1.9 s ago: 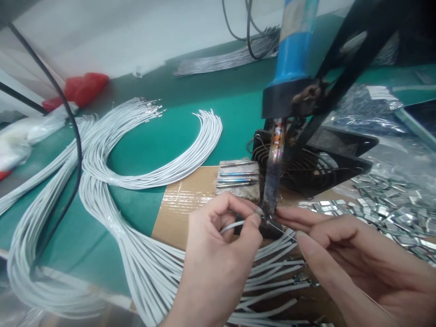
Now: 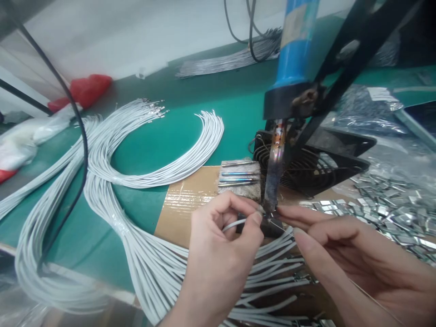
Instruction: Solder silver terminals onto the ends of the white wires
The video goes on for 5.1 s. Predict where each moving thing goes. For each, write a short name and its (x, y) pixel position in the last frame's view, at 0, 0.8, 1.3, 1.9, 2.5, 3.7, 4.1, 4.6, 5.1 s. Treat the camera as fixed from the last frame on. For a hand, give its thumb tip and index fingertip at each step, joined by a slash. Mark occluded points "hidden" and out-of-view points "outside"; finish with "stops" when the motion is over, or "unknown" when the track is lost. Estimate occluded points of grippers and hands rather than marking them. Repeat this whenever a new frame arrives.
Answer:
white wire: (234, 223) (234, 225) (234, 224) (235, 226) (235, 226) (236, 227) (234, 227) (235, 231) (267, 316)
thin solder wire: (280, 227) (282, 228) (281, 229) (280, 228) (281, 228) (279, 226) (280, 230) (280, 234) (345, 260)
small silver terminal: hidden (273, 215) (272, 215) (272, 216) (273, 216) (274, 218) (273, 217) (271, 224) outside
left hand: (263, 213)/(261, 223) (265, 216)/(263, 224) (264, 216)/(263, 226) (264, 218)/(262, 226) (263, 218)/(263, 228) (266, 218)/(267, 228) (265, 217)/(265, 228) (264, 223)/(263, 233) (295, 321)/outside
right hand: (290, 228)/(304, 248) (290, 230)/(305, 251) (290, 234)/(301, 251) (290, 233)/(302, 247) (291, 235)/(303, 251) (286, 232)/(296, 243) (287, 237)/(295, 246) (286, 242)/(296, 254) unknown

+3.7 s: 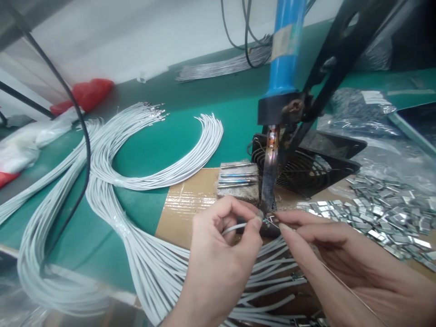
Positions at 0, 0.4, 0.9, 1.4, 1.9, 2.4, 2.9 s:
white wire: (234, 227) (233, 227) (234, 232) (266, 315) (281, 318) (281, 318) hidden
thin solder wire: (276, 226) (276, 229) (277, 234) (340, 258) (422, 290) (363, 253) (336, 242)
small silver terminal: (272, 218) (271, 218) (269, 224) outside outside stops
left hand: (263, 218)/(264, 227) (262, 218)/(262, 227) (262, 223)/(260, 233) (292, 319)/outside (221, 248)/(225, 260) unknown
right hand: (283, 232)/(292, 242) (283, 237)/(291, 245) (282, 241)/(292, 253) unknown

